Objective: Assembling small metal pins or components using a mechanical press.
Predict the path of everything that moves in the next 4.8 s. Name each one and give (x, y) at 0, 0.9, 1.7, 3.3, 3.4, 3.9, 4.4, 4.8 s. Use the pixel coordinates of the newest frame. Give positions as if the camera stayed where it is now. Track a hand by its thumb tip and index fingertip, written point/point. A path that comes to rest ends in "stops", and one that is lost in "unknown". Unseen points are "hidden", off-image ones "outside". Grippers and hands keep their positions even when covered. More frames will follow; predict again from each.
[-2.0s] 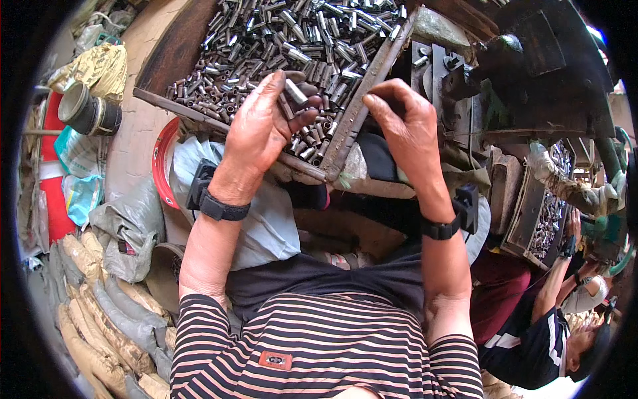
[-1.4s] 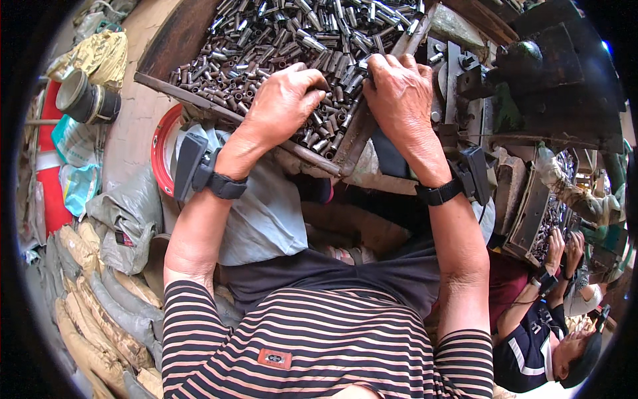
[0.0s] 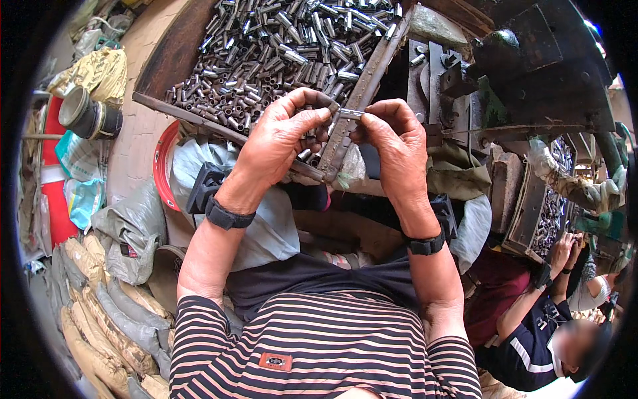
short metal sleeve: (333, 109) (339, 121) hidden hidden hidden hidden hidden hidden
shiny steel pin: hidden hidden hidden (361, 95) (364, 98) (352, 96) (362, 99) (352, 123)
left hand: (323, 107)/(325, 105) (330, 123)/(329, 114) (276, 83)/(296, 87) (300, 99)/(292, 90) (295, 94)/(288, 90) (295, 100)/(298, 99) (290, 98)/(295, 96) (283, 96)/(287, 92)
right hand: (367, 116)/(368, 113) (369, 127)/(369, 126) (353, 84)/(361, 77) (372, 85)/(369, 80) (375, 88)/(373, 84) (370, 97)/(367, 93) (374, 97)/(373, 97) (370, 125)/(365, 118)

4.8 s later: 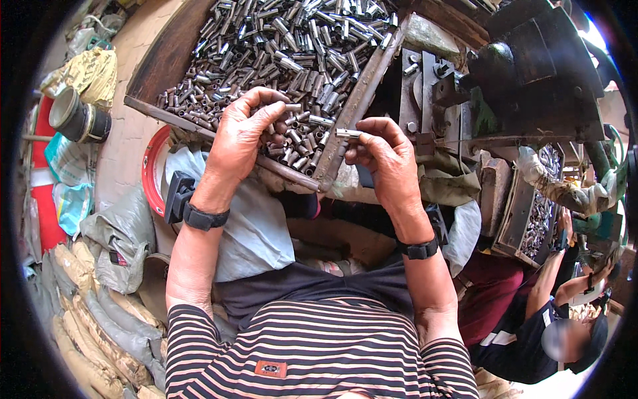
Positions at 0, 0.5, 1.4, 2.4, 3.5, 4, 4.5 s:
handful of assembled metal pins: hidden hidden (379, 168) (401, 174) (409, 177) (421, 187) (415, 167)
shiny steel pin: (348, 133) (382, 149) (416, 165) (428, 170) (433, 170) (442, 176) (438, 161)
short metal sleeve: (293, 107) (360, 141) (405, 157) (421, 161) (428, 164) (437, 172) (431, 155)
left hand: (279, 105)/(283, 101) (348, 136)/(349, 129) (400, 144)/(397, 146) (417, 146)/(414, 155) (426, 152)/(422, 156) (435, 169)/(433, 169) (428, 150)/(427, 151)
right hand: (365, 135)/(361, 128) (400, 151)/(398, 145) (426, 176)/(427, 170) (433, 183)/(439, 179) (439, 179)/(439, 175) (449, 181)/(447, 179) (495, 184)/(495, 180)

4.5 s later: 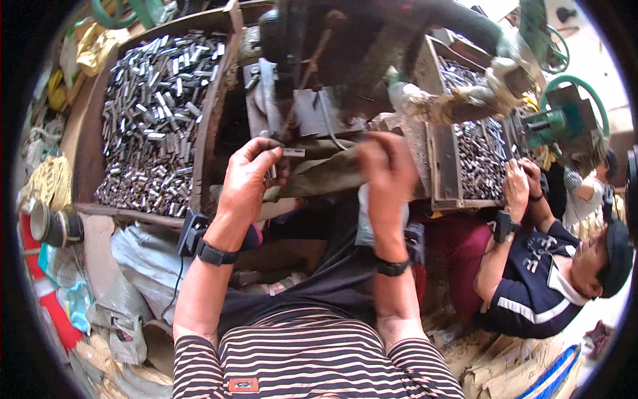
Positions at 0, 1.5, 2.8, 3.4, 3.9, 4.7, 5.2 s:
green press handwheel with cloth wrap: (488, 95) (507, 78) (518, 73) (511, 86) (526, 70) (519, 62) (520, 73)
handful of assembled metal pins: (272, 170) hidden (259, 97) (262, 94) (265, 91) hidden hidden
left hand: (277, 149)/(280, 149) (275, 76)/(271, 76) (259, 79)/(259, 84) (280, 76)/(276, 79) (261, 83)/(262, 81) (271, 75)/(270, 84) (275, 74)/(269, 83)
right hand: (368, 145)/(369, 140) (465, 81)/(463, 84) (477, 75)/(480, 72) (457, 86)/(461, 86) (486, 73)/(487, 65) (477, 71)/(478, 71) (462, 80)/(464, 78)

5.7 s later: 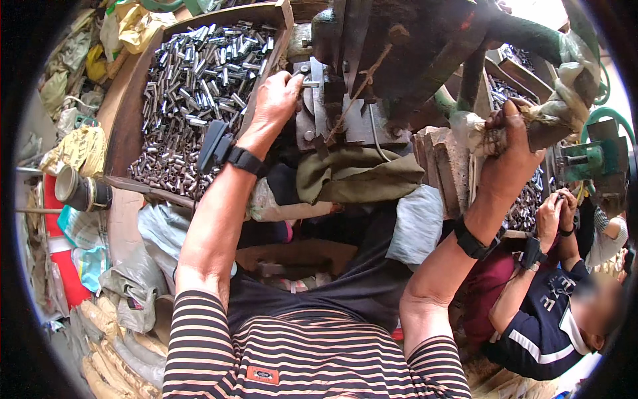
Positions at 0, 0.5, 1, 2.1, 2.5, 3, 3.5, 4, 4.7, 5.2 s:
green press handwheel with cloth wrap: (566, 108) (552, 118) (524, 130) (530, 129) stops
handful of assembled metal pins: (310, 84) (277, 89) (237, 98) hidden hidden hidden hidden hidden hidden hidden
shiny steel pin: hidden hidden hidden hidden hidden hidden hidden (220, 153) (220, 168) (232, 194)
short metal sleeve: hidden hidden hidden hidden hidden (204, 159) (199, 155) (198, 157) (210, 167) (225, 194)
left hand: (301, 76)/(290, 86) (304, 87)/(298, 72) (233, 110)/(229, 102) (206, 149)/(204, 144) (194, 155)/(200, 149) (196, 155)/(202, 153) (191, 155)/(196, 152) (187, 156)/(193, 151) (199, 168)/(206, 161) (219, 201)/(225, 184)
right hand: (507, 105)/(512, 102) (487, 112)/(496, 106) (485, 119)/(488, 114) (232, 143)/(240, 138) (223, 160)/(225, 152) (224, 165)/(226, 161) (223, 158)/(223, 155) (226, 147)/(225, 142) (231, 171)/(230, 164) (243, 192)/(241, 178)

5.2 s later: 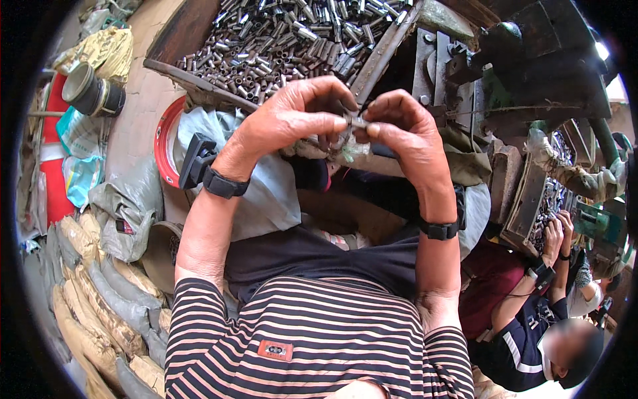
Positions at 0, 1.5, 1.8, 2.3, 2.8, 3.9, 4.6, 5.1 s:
shiny steel pin: hidden (374, 29) (379, 54) (376, 82) (372, 91) (368, 115) (293, 73) hidden
short metal sleeve: hidden hidden hidden (349, 74) (355, 87) (361, 114) hidden hidden
left hand: (344, 126)/(353, 110) (338, 82)/(325, 67) (334, 77)/(323, 65) (343, 72)/(343, 72) (340, 78)/(343, 78) (362, 111)/(367, 107) (294, 48)/(303, 50) (313, 70)/(312, 69)
right hand: (374, 127)/(375, 111) (381, 39)/(388, 37) (394, 53)/(393, 56) (391, 87)/(389, 81) (389, 96)/(388, 91) (380, 121)/(381, 114) (378, 30)/(385, 25) (371, 35)/(376, 25)

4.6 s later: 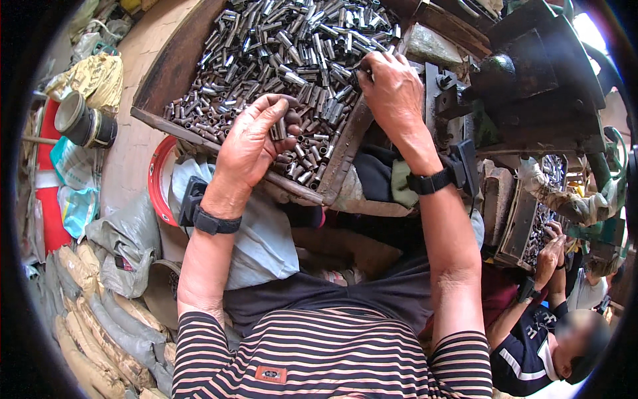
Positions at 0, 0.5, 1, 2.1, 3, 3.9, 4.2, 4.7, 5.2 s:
shiny steel pin: hidden hidden (379, 110) (350, 141) (357, 154) (361, 170) (362, 170) (356, 171) (332, 156)
short metal sleeve: hidden hidden hidden (333, 143) (340, 149) (347, 164) (350, 165) (348, 168) (325, 152)
left hand: (279, 102)/(289, 101) (300, 120)/(299, 118) (304, 142)/(299, 132) (332, 145)/(338, 136) (330, 148)/(335, 139) (341, 167)/(346, 161) (340, 164)/(347, 158) (339, 169)/(346, 163) (312, 144)/(327, 139)
right hand: (364, 71)/(370, 64) (357, 76)/(361, 64) (382, 110)/(385, 106) (364, 141)/(366, 139) (375, 156)/(374, 155) (376, 172)/(377, 170) (376, 173)/(379, 172) (370, 173)/(371, 171) (345, 155)/(344, 156)

